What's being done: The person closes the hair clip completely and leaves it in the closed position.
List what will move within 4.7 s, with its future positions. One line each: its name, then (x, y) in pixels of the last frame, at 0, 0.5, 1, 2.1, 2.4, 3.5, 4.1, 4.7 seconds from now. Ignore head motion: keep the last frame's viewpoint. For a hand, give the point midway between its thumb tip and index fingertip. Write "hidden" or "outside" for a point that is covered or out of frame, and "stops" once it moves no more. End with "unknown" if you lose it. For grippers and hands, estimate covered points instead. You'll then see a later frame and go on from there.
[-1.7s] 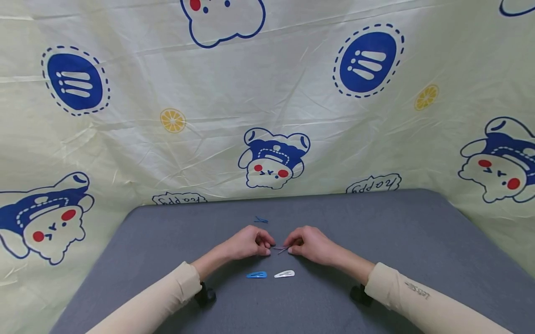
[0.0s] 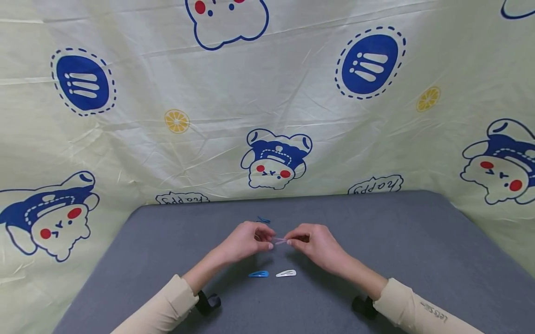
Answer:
pink snap hair clip: (280, 241) (283, 237) (285, 241) (294, 257) (292, 260) (288, 269) stops
left hand: (283, 239) (282, 236) (279, 240) (286, 259) (288, 261) (295, 269) stops
right hand: (295, 240) (298, 238) (300, 239) (308, 256) (306, 258) (300, 267) stops

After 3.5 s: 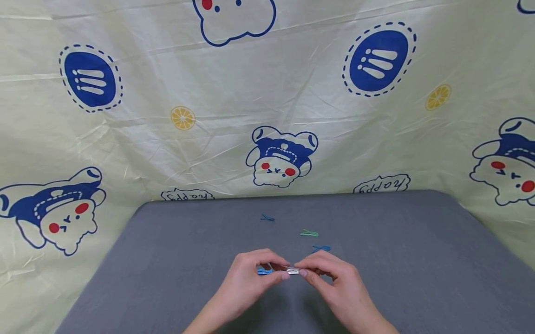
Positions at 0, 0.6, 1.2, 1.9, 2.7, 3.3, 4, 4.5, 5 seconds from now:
pink snap hair clip: (293, 268) (293, 270) (294, 270) (296, 267) (294, 269) (294, 273) (298, 269) (306, 261) (311, 261)
left hand: (300, 268) (300, 270) (301, 271) (302, 267) (299, 271) (297, 274) (299, 271) (306, 262) (311, 263)
right hand: (305, 266) (306, 269) (306, 269) (310, 263) (307, 266) (306, 272) (309, 268) (317, 261) (323, 260)

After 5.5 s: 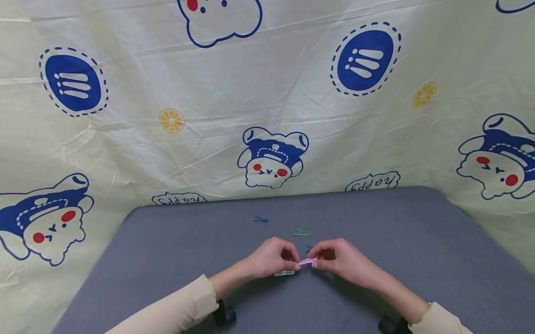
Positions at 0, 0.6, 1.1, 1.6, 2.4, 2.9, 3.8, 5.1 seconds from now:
left hand: (308, 264) (309, 267) (309, 269) (309, 269) (309, 268) (304, 256) (309, 248) (308, 249)
right hand: (319, 260) (319, 262) (318, 264) (318, 265) (321, 268) (324, 257) (328, 243) (324, 246)

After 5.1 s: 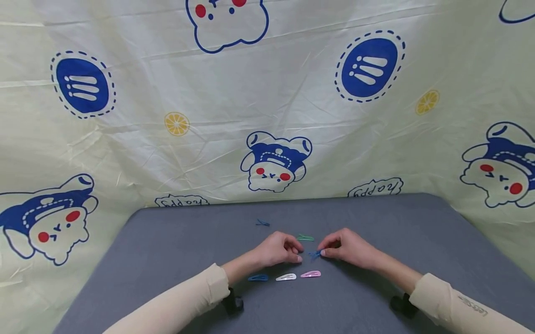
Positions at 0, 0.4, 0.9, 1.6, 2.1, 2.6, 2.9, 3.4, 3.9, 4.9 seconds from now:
light blue snap hair clip: (316, 254) (312, 250) (306, 245) (301, 248) (299, 257) (295, 267) (294, 271) (292, 276) (289, 279) (289, 279)
left hand: (311, 254) (308, 253) (304, 247) (296, 248) (291, 257) (292, 269) (290, 269) (295, 277) stops
right hand: (327, 251) (325, 246) (321, 244) (315, 246) (314, 255) (311, 266) (309, 270) (307, 274) stops

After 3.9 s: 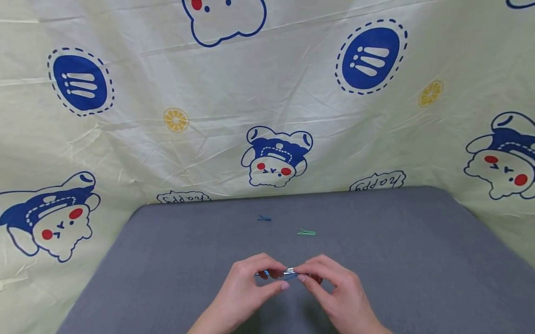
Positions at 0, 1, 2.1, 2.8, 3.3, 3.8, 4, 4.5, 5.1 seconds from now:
light blue snap hair clip: (290, 275) (290, 274) (291, 274) (291, 276) (290, 276) (286, 277) (280, 281) (270, 294) (265, 296)
left hand: (298, 276) (294, 276) (296, 275) (293, 275) (292, 277) (285, 278) (280, 282) (271, 295) (266, 297)
right hand: (305, 272) (305, 270) (305, 268) (304, 274) (303, 274) (298, 277) (292, 281) (283, 294) (280, 296)

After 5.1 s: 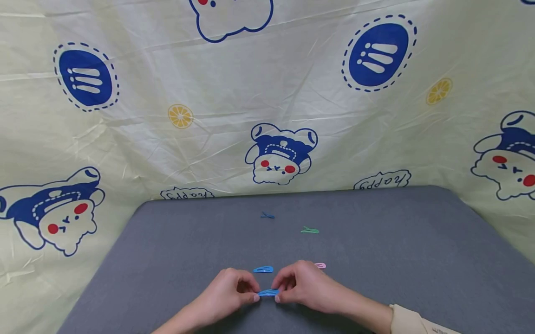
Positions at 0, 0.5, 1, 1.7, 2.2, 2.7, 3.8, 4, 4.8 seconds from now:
left hand: (269, 295) (265, 292) (265, 290) (266, 292) (259, 272) (257, 242) (264, 212) stops
right hand: (283, 294) (279, 294) (278, 293) (280, 294) (283, 281) (289, 255) (285, 220) (284, 216) (279, 213)

